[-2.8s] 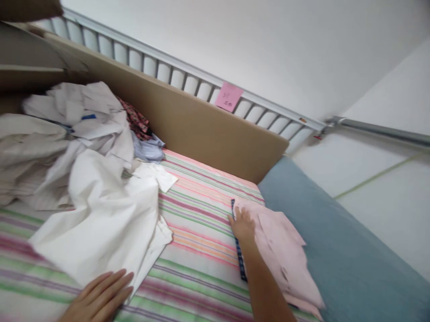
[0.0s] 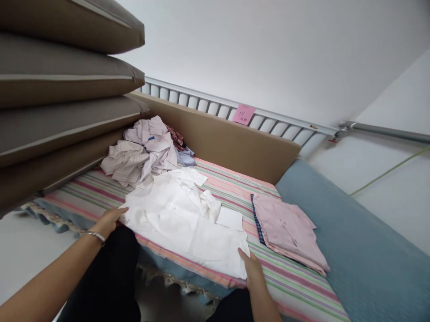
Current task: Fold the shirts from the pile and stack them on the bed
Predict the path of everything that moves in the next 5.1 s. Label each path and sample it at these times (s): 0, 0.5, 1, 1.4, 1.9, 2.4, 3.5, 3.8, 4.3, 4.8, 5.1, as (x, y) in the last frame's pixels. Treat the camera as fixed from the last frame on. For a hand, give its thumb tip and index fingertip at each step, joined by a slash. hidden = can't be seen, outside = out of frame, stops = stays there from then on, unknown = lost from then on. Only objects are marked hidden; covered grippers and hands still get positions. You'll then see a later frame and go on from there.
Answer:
white button-up shirt: (185, 219) (186, 225) (185, 222) (190, 220) (186, 223) (182, 233) (192, 228) (189, 226) (187, 220) (186, 217) (185, 224)
left hand: (131, 208)/(128, 207) (122, 213)/(121, 217) (160, 234)/(164, 220) (162, 239)/(166, 222) (163, 233)/(165, 221) (129, 285)/(134, 292) (142, 244)/(144, 224) (136, 241)/(138, 223) (151, 232)/(155, 217) (164, 210)/(165, 201) (165, 210)/(164, 200)
right hand: (240, 246)/(241, 245) (247, 257)/(249, 253) (209, 218)/(216, 209) (227, 177)/(228, 176) (222, 222)/(221, 218) (206, 255)/(205, 242) (216, 257)/(217, 244) (217, 254)/(223, 242) (191, 241)/(196, 228) (216, 207)/(218, 200) (190, 211)/(192, 201)

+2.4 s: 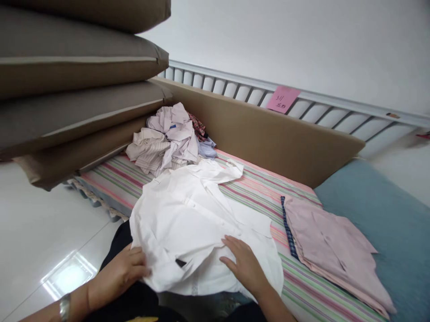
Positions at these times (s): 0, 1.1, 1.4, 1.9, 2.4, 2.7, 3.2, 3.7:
white button-up shirt: (200, 228) (211, 224) (207, 221) (205, 214) (204, 210) (203, 217) (208, 219) (206, 220)
left hand: (146, 271)/(150, 278) (160, 231)/(162, 212) (154, 227)/(157, 210) (168, 221)/(172, 206) (182, 200)/(183, 191) stops
right hand: (224, 256)/(223, 240) (235, 259)/(237, 244) (236, 256)/(243, 244) (209, 237)/(214, 224) (237, 204)/(240, 197) (209, 205)/(211, 195) (261, 218)/(268, 213) (235, 210)/(240, 204)

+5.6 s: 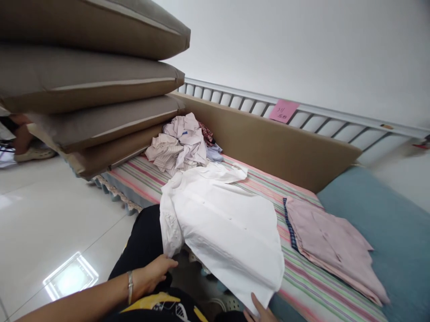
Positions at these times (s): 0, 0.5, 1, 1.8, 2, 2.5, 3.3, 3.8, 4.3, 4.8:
white button-up shirt: (218, 219) (216, 216) (218, 215) (223, 204) (223, 207) (219, 211) (224, 210) (220, 210) stops
right hand: (254, 292)/(256, 293) (264, 275)/(268, 275) (269, 280)/(273, 281) (294, 251)/(295, 245) (276, 231)/(280, 230) (275, 253)/(279, 254) (280, 265)/(284, 261) (276, 265)/(281, 258) (258, 253)/(259, 247) (187, 244)/(189, 239)

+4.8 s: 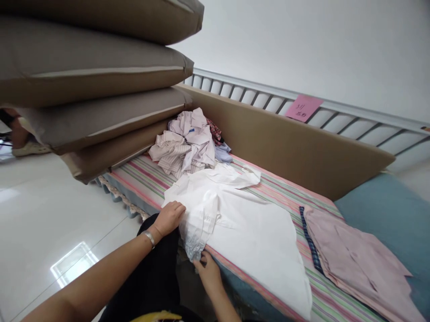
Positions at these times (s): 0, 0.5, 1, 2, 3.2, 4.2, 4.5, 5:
white button-up shirt: (232, 224) (229, 215) (232, 213) (230, 218) stops
left hand: (183, 209)/(183, 209) (182, 209)/(184, 212) (181, 210)/(184, 211) (179, 209)/(183, 209) (186, 205)/(191, 202) (198, 213)/(199, 201) (198, 213)/(199, 201) (204, 200)/(204, 193)
right hand: (195, 260)/(196, 252) (268, 223)/(268, 219) (311, 187)/(312, 186) (314, 301)/(298, 294) (279, 263)/(276, 249) (271, 259)/(274, 247) (268, 249)/(276, 241) (254, 225)/(252, 217)

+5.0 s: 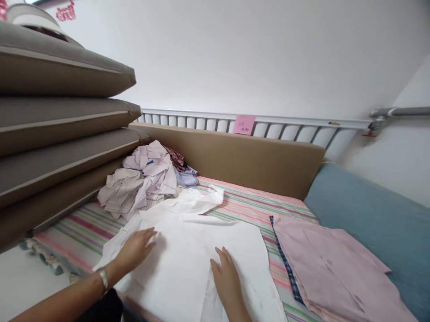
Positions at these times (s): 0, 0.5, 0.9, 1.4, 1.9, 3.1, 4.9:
white button-up shirt: (188, 255) (195, 249) (196, 254) (197, 263) (198, 261) (200, 271) (195, 271)
left hand: (156, 241)/(159, 232) (212, 201)/(208, 195) (204, 180)/(201, 182) (170, 262)/(170, 269) (178, 234)/(184, 234) (166, 231)/(163, 226) (160, 203)/(159, 205)
right hand: (215, 259)/(216, 248) (219, 255)/(216, 242) (223, 247)/(224, 239) (226, 249)/(227, 243) (226, 249)/(227, 245) (251, 243)/(255, 246) (234, 250)/(244, 244)

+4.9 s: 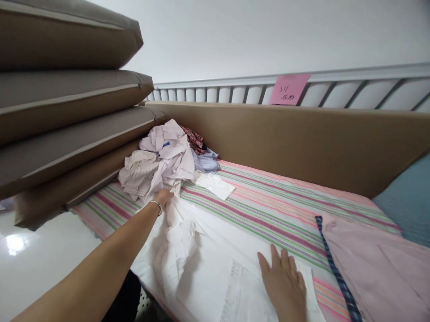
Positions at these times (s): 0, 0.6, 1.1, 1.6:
white button-up shirt: (212, 264) (214, 265) (208, 266) (213, 277)
left hand: (175, 188)/(174, 190) (178, 187)/(177, 192) (166, 235)/(161, 241) (180, 250)/(170, 254)
right hand: (261, 253)/(274, 246) (263, 253)/(275, 247) (270, 253)/(272, 243) (209, 274)/(214, 248)

